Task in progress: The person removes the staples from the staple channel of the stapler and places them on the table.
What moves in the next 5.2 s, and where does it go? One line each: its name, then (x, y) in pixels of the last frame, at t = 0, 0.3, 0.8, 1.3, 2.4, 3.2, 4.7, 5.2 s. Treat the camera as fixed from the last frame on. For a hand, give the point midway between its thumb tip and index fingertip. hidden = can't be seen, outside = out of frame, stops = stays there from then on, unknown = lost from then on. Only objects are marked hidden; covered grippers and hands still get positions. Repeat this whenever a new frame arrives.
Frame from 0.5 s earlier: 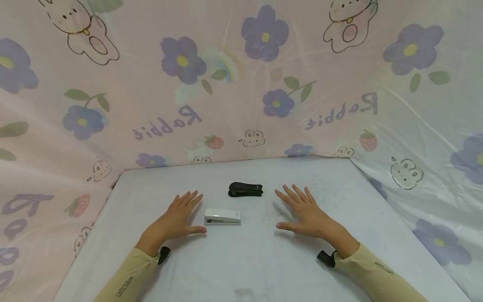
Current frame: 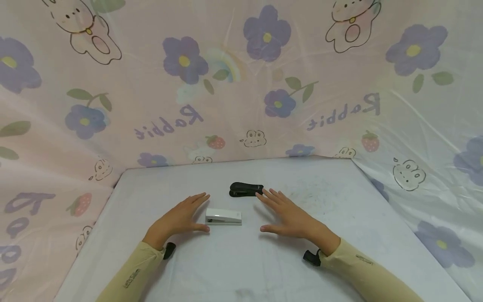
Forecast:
white stapler: (224, 217) (224, 217) (224, 217) (223, 217) (222, 216) (222, 215) (228, 218) (235, 218)
right hand: (262, 214) (252, 215) (235, 215) (223, 217) (217, 220) (217, 219) (242, 210) (252, 211)

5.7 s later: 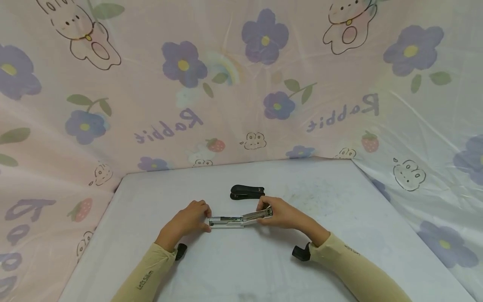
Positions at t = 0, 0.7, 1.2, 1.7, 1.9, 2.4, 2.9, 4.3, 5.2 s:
white stapler: (238, 221) (231, 222) stops
strip of staples: hidden hidden hidden hidden hidden hidden hidden (218, 219) (228, 237)
right hand: (259, 219) (237, 218) (224, 223) (224, 225) (223, 225) (223, 225) (223, 224) (222, 220) (232, 237)

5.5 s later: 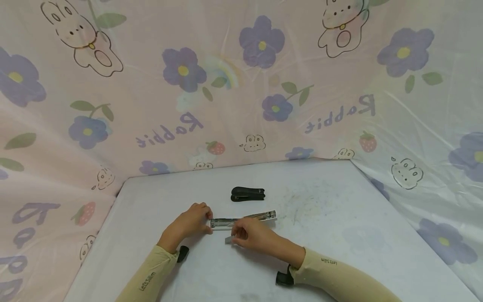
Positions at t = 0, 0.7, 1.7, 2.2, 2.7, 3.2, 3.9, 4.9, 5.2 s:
white stapler: (232, 222) (237, 221) (241, 222) stops
left hand: (212, 229) (212, 229) (215, 210) (227, 197) (237, 198) stops
right hand: (234, 241) (237, 246) (249, 209) (252, 189) (243, 192) (242, 194) (244, 193) (255, 185) (261, 185)

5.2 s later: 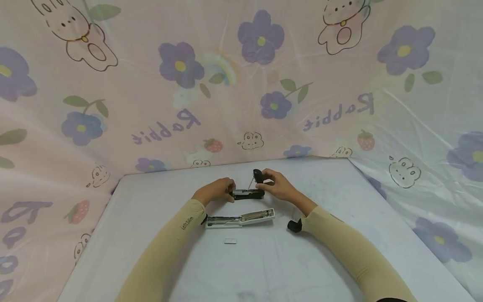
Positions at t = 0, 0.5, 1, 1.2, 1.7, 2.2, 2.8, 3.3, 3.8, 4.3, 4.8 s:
right hand: (259, 183) (263, 183) (267, 184) (269, 184) (276, 189) (273, 188) (251, 192) (247, 197) (246, 196) (246, 193) (243, 191)

